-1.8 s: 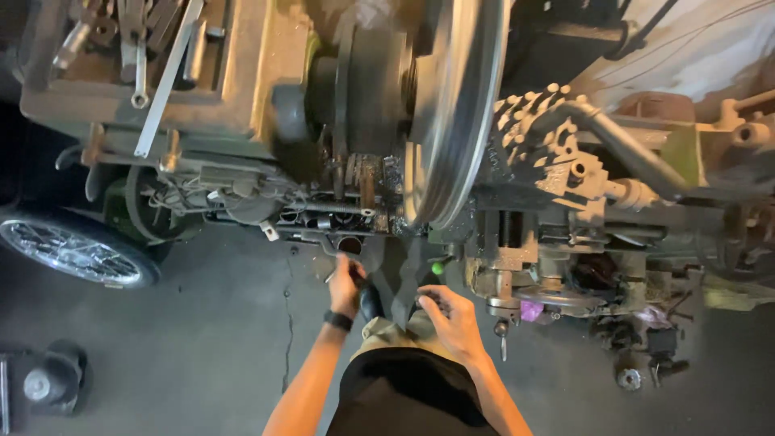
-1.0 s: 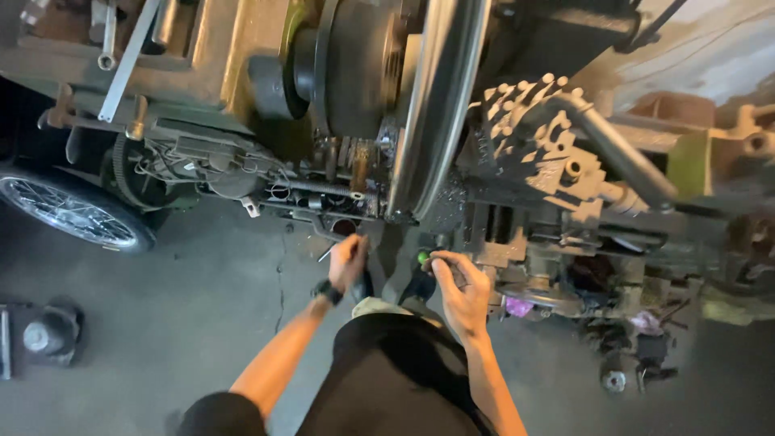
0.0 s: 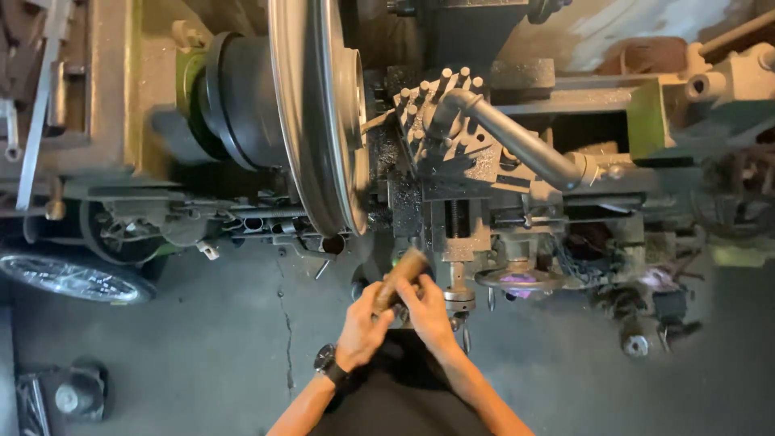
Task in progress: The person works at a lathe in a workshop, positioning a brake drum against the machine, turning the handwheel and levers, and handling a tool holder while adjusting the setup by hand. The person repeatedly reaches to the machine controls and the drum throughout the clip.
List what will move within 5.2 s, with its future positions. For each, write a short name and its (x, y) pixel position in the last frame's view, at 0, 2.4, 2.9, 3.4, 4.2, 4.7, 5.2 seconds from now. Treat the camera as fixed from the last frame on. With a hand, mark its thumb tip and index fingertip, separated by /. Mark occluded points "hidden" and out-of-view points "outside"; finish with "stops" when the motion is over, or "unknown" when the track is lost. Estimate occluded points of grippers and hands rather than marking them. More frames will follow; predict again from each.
motorcycle alloy wheel with brake drum: (321, 109) hidden hidden (343, 97) (343, 95) (341, 91) (325, 91)
brass cylinder bar: (400, 279) (442, 249) (441, 255) (447, 261) (449, 253) (446, 251) (440, 229)
round lathe chuck: (246, 103) hidden hidden hidden hidden hidden (244, 66)
right hand: (401, 282)/(397, 278) (406, 255)/(412, 251) (404, 259)/(412, 254) (405, 268)/(413, 258) (408, 263)/(415, 258) (407, 265)/(414, 261) (401, 255)/(408, 250)

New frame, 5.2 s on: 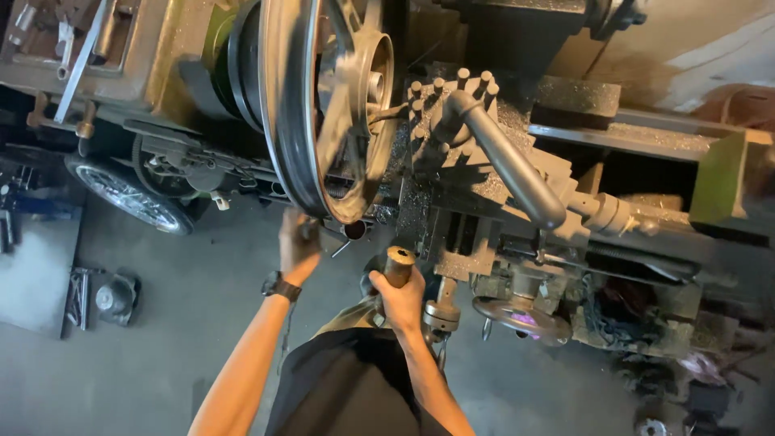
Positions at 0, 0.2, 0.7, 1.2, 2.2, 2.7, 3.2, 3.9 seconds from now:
motorcycle alloy wheel with brake drum: (329, 97) (333, 97) (329, 88) (325, 99) (308, 99) (295, 129) (286, 151) (350, 62)
brass cylinder bar: (397, 269) (399, 267) (404, 262) (399, 260) (401, 285) (402, 292) (402, 298) (428, 296)
round lathe chuck: (246, 67) (247, 64) hidden hidden (317, 69) (305, 105) (297, 131) (274, 29)
left hand: (307, 214)/(305, 197) (235, 123)/(240, 107) (261, 41)/(250, 83) (271, 159)/(275, 156) (251, 195)/(240, 196) unknown
right hand: (373, 274)/(383, 270) (375, 271)/(385, 266) (379, 266)/(388, 264) (376, 263)/(381, 263) (379, 291)/(387, 278) unknown

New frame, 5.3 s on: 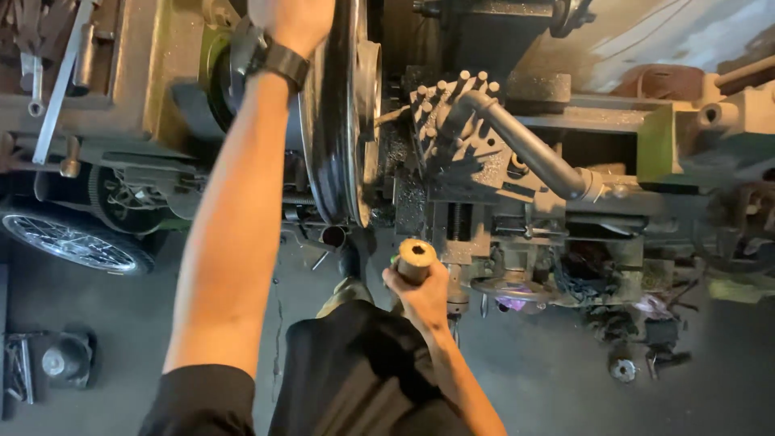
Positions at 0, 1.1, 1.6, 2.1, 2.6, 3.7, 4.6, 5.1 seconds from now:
motorcycle alloy wheel with brake drum: hidden (328, 106) (346, 108) (339, 104) (336, 103) (339, 105) (351, 62) (351, 62)
brass cylinder bar: (414, 265) (424, 262) (414, 263) (419, 264) (427, 266) (425, 260) (424, 210) outside
round lathe chuck: hidden (251, 80) hidden hidden hidden hidden (282, 85) (282, 85)
right hand: (386, 271)/(397, 258) (398, 275)/(406, 266) (385, 280)/(394, 274) (390, 280)/(397, 272) (396, 280)/(405, 275) (393, 274)/(402, 268) (386, 220)/(394, 203) outside

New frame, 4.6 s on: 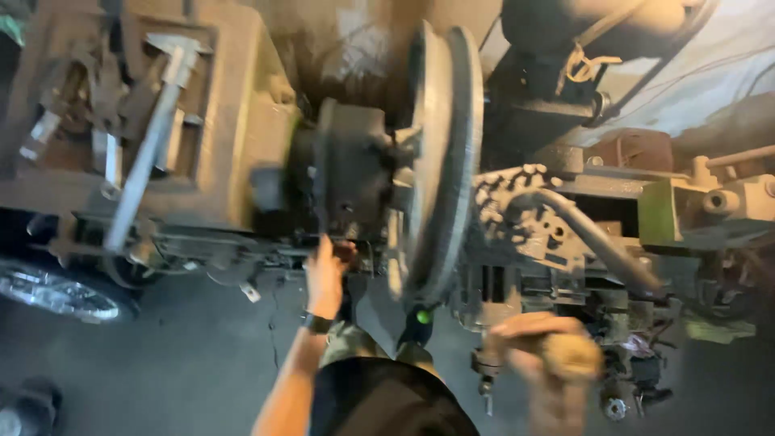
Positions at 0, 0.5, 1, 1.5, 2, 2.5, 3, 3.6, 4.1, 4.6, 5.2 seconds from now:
motorcycle alloy wheel with brake drum: (436, 163) (436, 163) (436, 163) (436, 163) (436, 163) (436, 163) (447, 193) (432, 261) stops
brass cylinder bar: (567, 358) (309, 126) (317, 112) (319, 198) (354, 266) (354, 241) (354, 241) (354, 241) hidden hidden hidden
round lathe chuck: (351, 163) (351, 163) (351, 163) (351, 163) (351, 163) (351, 163) (342, 183) (366, 204) stops
large carriage handwheel: (550, 361) (550, 361) (550, 361) (550, 361) (550, 361) (550, 361) (550, 361) (550, 361) (539, 348) (534, 356) (541, 352)
cross-slide crank with dial: (487, 367) (487, 367) (487, 367) (487, 367) (487, 367) (487, 367) hidden hidden (495, 373) (517, 389) (511, 384)
bent metal control lever: hidden hidden hidden hidden hidden hidden (274, 262) (332, 292) stops
left hand: (325, 234)/(348, 242) (313, 210)/(329, 195) (316, 215)/(337, 204) (324, 232)/(348, 227) (367, 274)/(351, 266) (339, 275)/(322, 269) (275, 278)/(288, 282) (350, 306)/(363, 312) (501, 394)/(481, 390) (508, 421)/(500, 410) (481, 382)/(465, 371)
right hand: (509, 351)/(514, 334) (268, 130)/(282, 123) (262, 116)/(276, 100) (288, 195)/(300, 192) (320, 289)/(344, 270) (446, 276)/(442, 272) (461, 228)/(458, 231) (495, 362)/(495, 356) (579, 356)/(580, 349) (570, 369)/(561, 360) (572, 361)/(563, 351)

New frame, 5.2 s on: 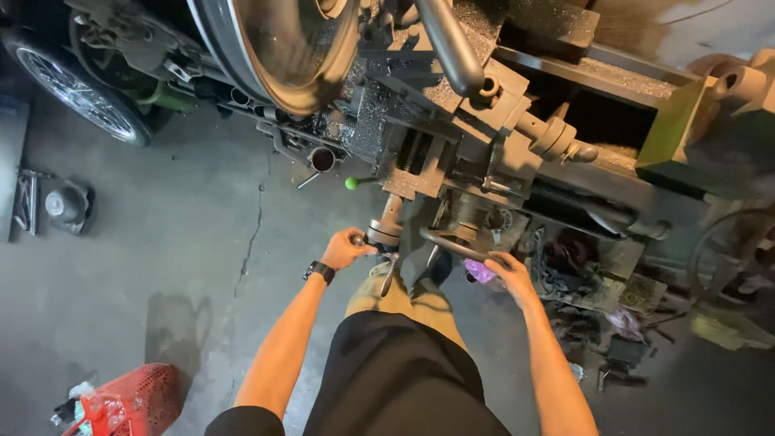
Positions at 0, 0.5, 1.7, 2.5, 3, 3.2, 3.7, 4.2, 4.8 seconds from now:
brass cylinder bar: (271, 68) (271, 68) (271, 68) (271, 68) (271, 68) (271, 68) (271, 68) (271, 68) (282, 113)
large carriage handwheel: (463, 248) (460, 243) (459, 241) (458, 239) (451, 234) (445, 233) (446, 244) stops
cross-slide crank with dial: (380, 245) (388, 244) (393, 243) (390, 241) (379, 237) (372, 236) (365, 237) stops
bent metal control lever: (280, 145) (280, 145) (280, 145) (280, 145) (280, 145) (280, 145) (257, 138) hidden hidden
left hand: (374, 251)/(367, 240) (380, 250)/(372, 241) (387, 247)/(369, 244) (394, 257)/(382, 252) (371, 254)/(372, 251) (363, 254)/(363, 251) (227, 128)/(238, 130) (234, 114)/(257, 127) (294, 146)/(294, 141)
right hand: (487, 263)/(488, 254) (470, 255)/(485, 255) (451, 247)/(476, 246) (450, 245)/(475, 246) (447, 242)/(473, 243) (445, 242)/(470, 236) (314, 228)/(319, 221) (238, 175)/(248, 171) (281, 209)/(294, 211)

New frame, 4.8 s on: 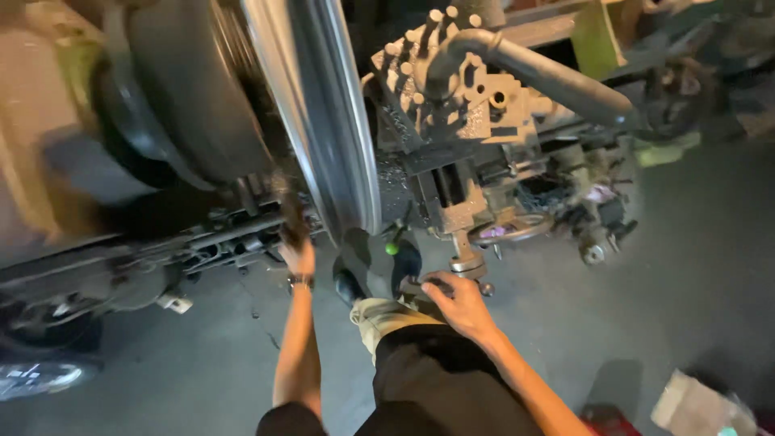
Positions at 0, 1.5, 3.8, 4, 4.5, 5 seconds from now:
motorcycle alloy wheel with brake drum: (321, 115) (305, 57) (337, 120) (345, 120) (319, 117) (321, 106)
brass cylinder bar: (291, 211) (507, 255) (531, 275) stops
round lathe chuck: (194, 97) (222, 83) hidden hidden (226, 121) hidden
left hand: (305, 235)/(302, 230) outside (322, 71)/(309, 46) (334, 93)/(321, 69) (295, 178)/(290, 167) (280, 29)/(272, 46)
right hand: (425, 287)/(426, 282) (466, 249)/(466, 240) (476, 280)/(473, 269) (473, 283)/(473, 278) (472, 274)/(463, 256) (473, 278)/(472, 274)

